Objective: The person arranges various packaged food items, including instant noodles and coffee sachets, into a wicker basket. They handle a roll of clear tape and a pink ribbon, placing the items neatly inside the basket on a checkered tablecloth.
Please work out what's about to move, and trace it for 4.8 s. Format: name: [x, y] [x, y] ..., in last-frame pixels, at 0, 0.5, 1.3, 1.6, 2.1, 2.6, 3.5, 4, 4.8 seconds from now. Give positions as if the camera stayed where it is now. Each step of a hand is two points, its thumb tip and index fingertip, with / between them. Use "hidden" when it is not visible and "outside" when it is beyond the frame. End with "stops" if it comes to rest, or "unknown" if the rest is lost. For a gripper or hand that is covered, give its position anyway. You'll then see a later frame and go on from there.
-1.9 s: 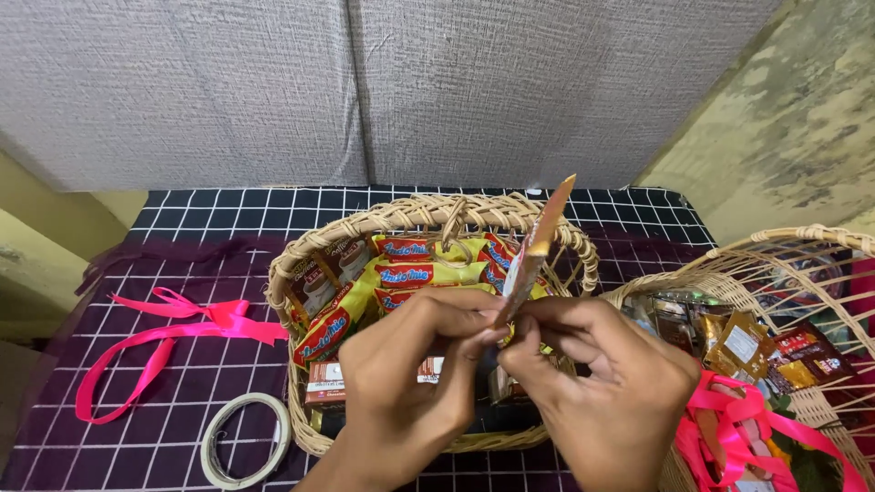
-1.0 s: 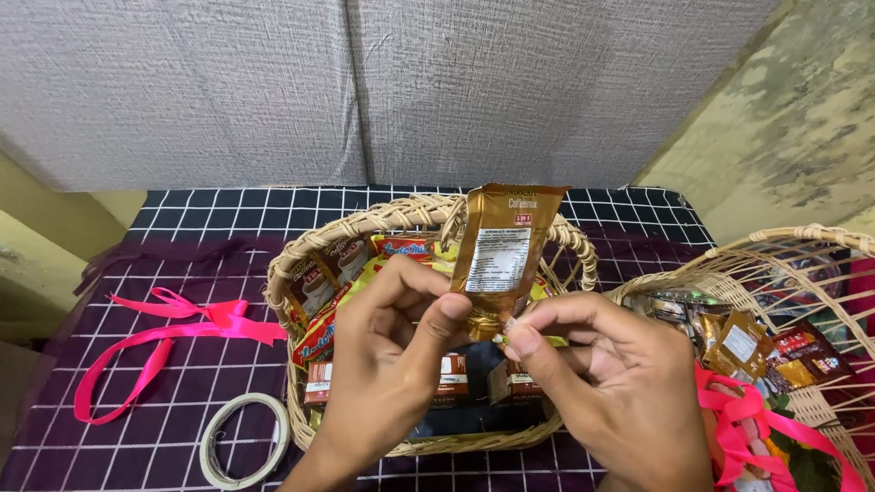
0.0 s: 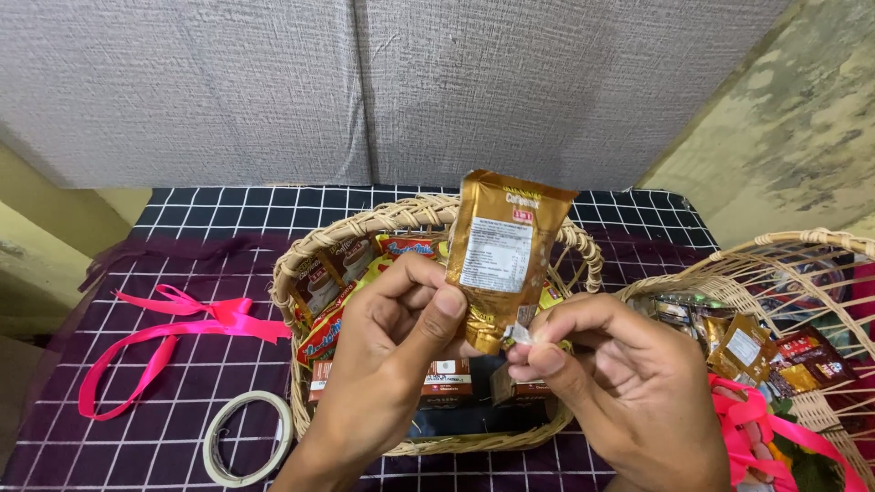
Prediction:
gold coffee sachet: [502, 253] [484, 242] [496, 245] [496, 245] [504, 251] [546, 289] [529, 260] [519, 250] [491, 251]
left hand: [457, 295]/[457, 303] [449, 293]/[447, 296] [456, 302]/[448, 304] [456, 301]/[449, 306] [459, 310]/[453, 309] [477, 328]/[473, 333] [471, 324]/[468, 322] [469, 324]/[471, 325] [459, 322]/[457, 325]
right hand: [534, 350]/[538, 346] [543, 313]/[544, 309] [544, 311]/[541, 314] [540, 310]/[542, 316] [521, 335]/[573, 320] [535, 371]/[597, 306] [528, 319]/[544, 304] [541, 307]/[543, 296] [537, 306]/[533, 305]

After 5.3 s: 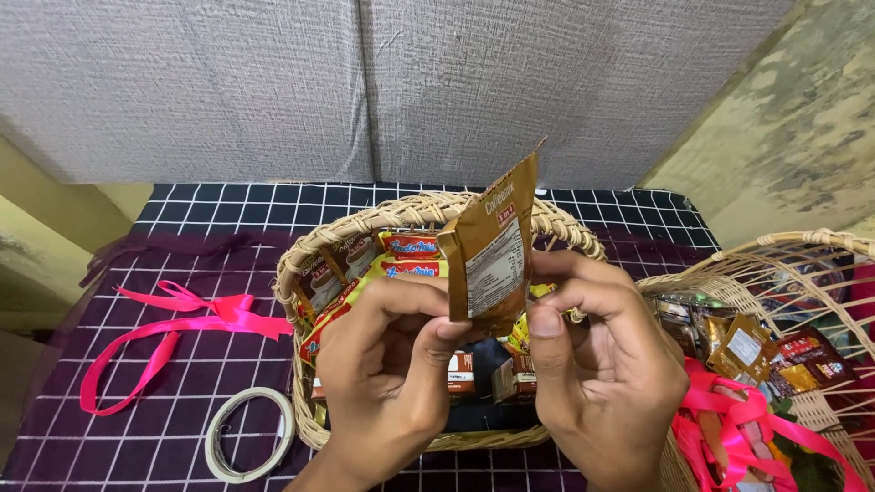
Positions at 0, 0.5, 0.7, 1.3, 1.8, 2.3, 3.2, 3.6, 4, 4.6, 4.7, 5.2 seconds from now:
gold coffee sachet: [492, 249] [484, 246] [475, 239] [471, 233] [470, 233] [466, 229] [472, 232] [478, 233] [477, 233] [489, 239] stops
left hand: [455, 315]/[448, 318] [443, 304]/[436, 308] [438, 299]/[430, 303] [432, 286]/[428, 290] [431, 286]/[427, 291] [423, 283]/[420, 288] [438, 300]/[428, 297] [438, 299]/[430, 298] [440, 299]/[432, 297] [452, 304]/[442, 305] [450, 302]/[440, 303] [436, 283]/[431, 290]
right hand: [546, 306]/[548, 308] [541, 307]/[542, 308] [542, 307]/[541, 304] [545, 304]/[544, 300] [547, 310]/[548, 300] [564, 304]/[549, 290] [544, 289]/[537, 271] [534, 296]/[611, 279] [548, 292]/[614, 279] [539, 301]/[628, 335] [543, 300]/[627, 337] [551, 303]/[621, 336]

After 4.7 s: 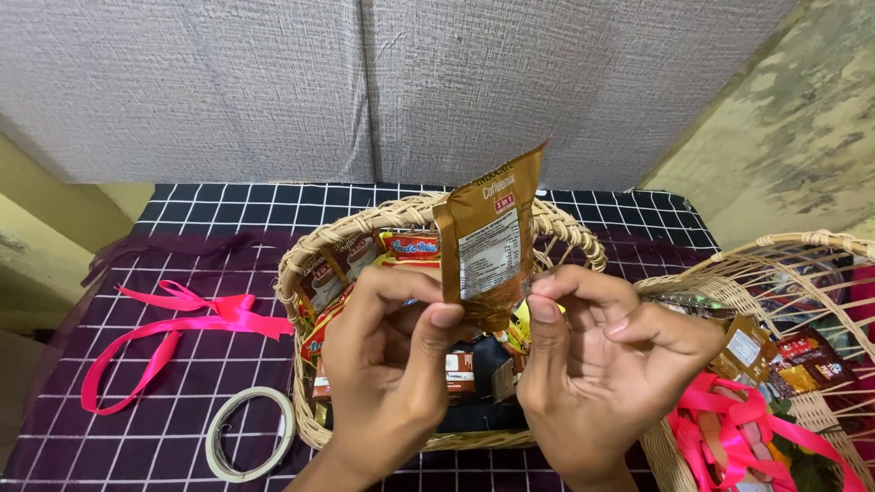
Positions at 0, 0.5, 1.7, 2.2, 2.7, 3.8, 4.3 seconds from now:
gold coffee sachet: [488, 242] [483, 240] [442, 240] stops
left hand: [450, 304]/[440, 305] [436, 284]/[431, 291] [393, 254]/[402, 259] stops
right hand: [543, 302]/[626, 339] [550, 304]/[620, 337] [618, 301]/[642, 283] [571, 304]/[630, 284] [595, 298]/[621, 285] [633, 286]/[649, 290] [574, 300]/[649, 268]

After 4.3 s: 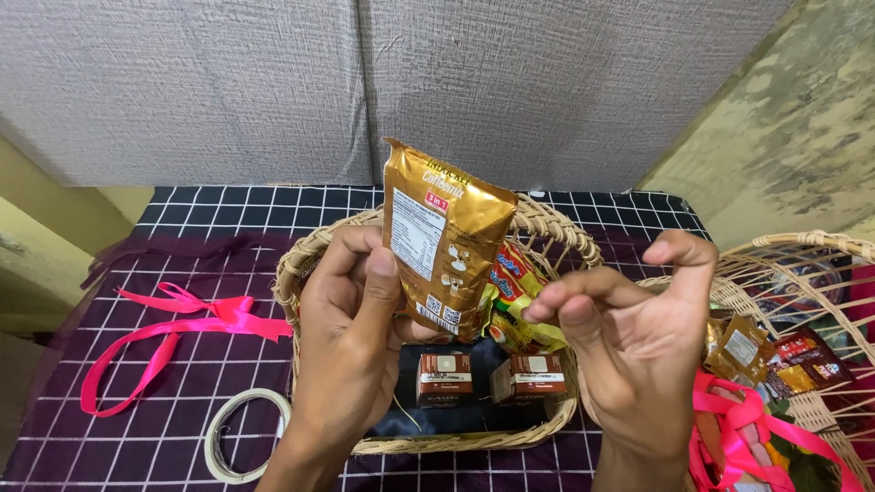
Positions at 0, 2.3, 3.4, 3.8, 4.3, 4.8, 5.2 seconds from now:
gold coffee sachet: [442, 242] [511, 269] [505, 304] [556, 346] [502, 307] [505, 325] [501, 305]
left hand: [388, 256]/[399, 257] [430, 281]/[429, 284] [457, 271]/[457, 281] [500, 309]/[496, 311] [503, 328]/[501, 288] [469, 300]/[474, 318] [460, 296]/[462, 290]
right hand: [572, 303]/[645, 270] outside [533, 320]/[526, 292] [524, 352]/[577, 366] [550, 320]/[554, 297] [556, 302]/[570, 326] [559, 280]/[565, 265]

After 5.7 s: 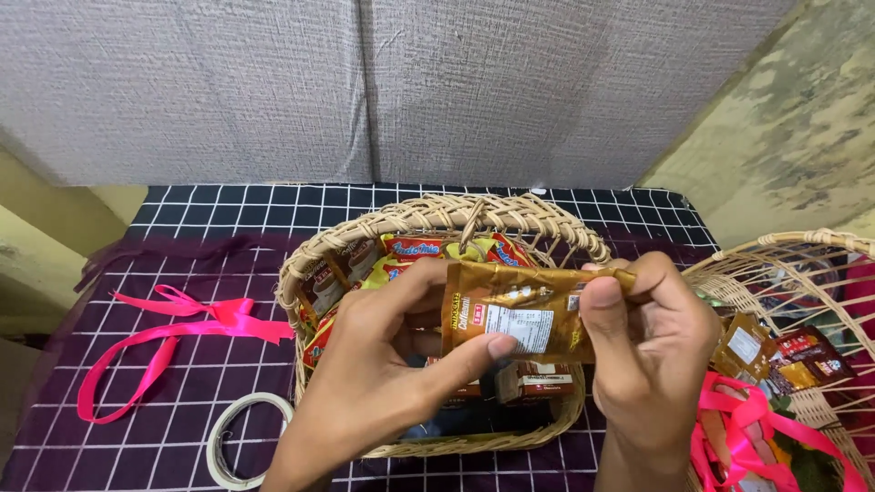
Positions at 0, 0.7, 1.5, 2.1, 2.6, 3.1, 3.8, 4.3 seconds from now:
gold coffee sachet: [528, 313] [511, 282] [489, 468] outside [481, 486] stops
white tape roll: [250, 441] [250, 441] [250, 441] outside [416, 491] [482, 452] [439, 389] [429, 367]
left hand: [510, 340]/[492, 296] [492, 299]/[482, 269] [264, 441]/[265, 421] outside/[151, 484] outside outside [507, 397]/[532, 388] [495, 372]/[513, 377]
right hand: [595, 278]/[606, 318] [511, 318]/[524, 270] outside/[503, 418] outside/[514, 476] outside [561, 439]/[552, 456] [515, 407]/[537, 375] [539, 370]/[528, 351]

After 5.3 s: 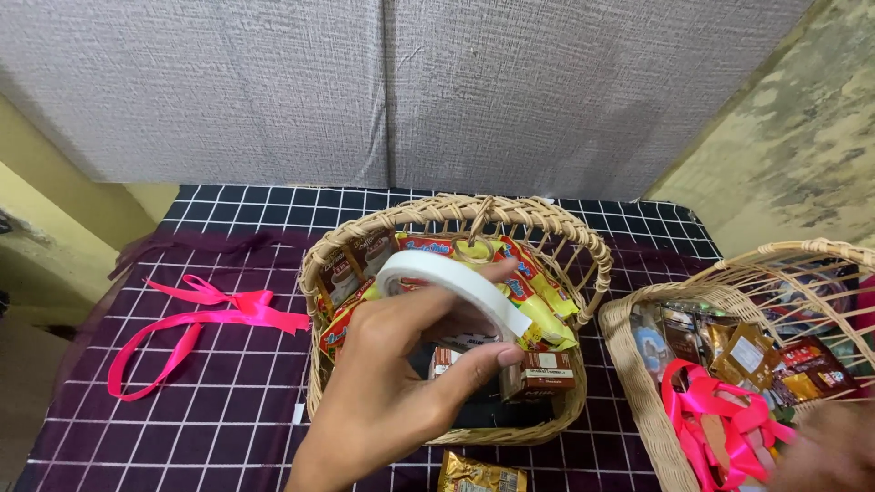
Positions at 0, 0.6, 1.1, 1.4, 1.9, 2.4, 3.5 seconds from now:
white tape roll: [451, 294] [465, 284] [417, 261] [448, 265] [445, 262] [433, 266] [464, 275]
left hand: [517, 354]/[505, 324] [503, 332]/[511, 310] [445, 285]/[441, 269] [478, 309]/[460, 292] [478, 301]/[465, 296] [455, 300]/[455, 296] [500, 331]/[492, 287]
right hand: outside/[838, 346] [503, 344]/[520, 336] [483, 355]/[492, 344] [477, 352]/[502, 344] [482, 355]/[515, 357] [472, 384]/[475, 377] [489, 351]/[502, 334]

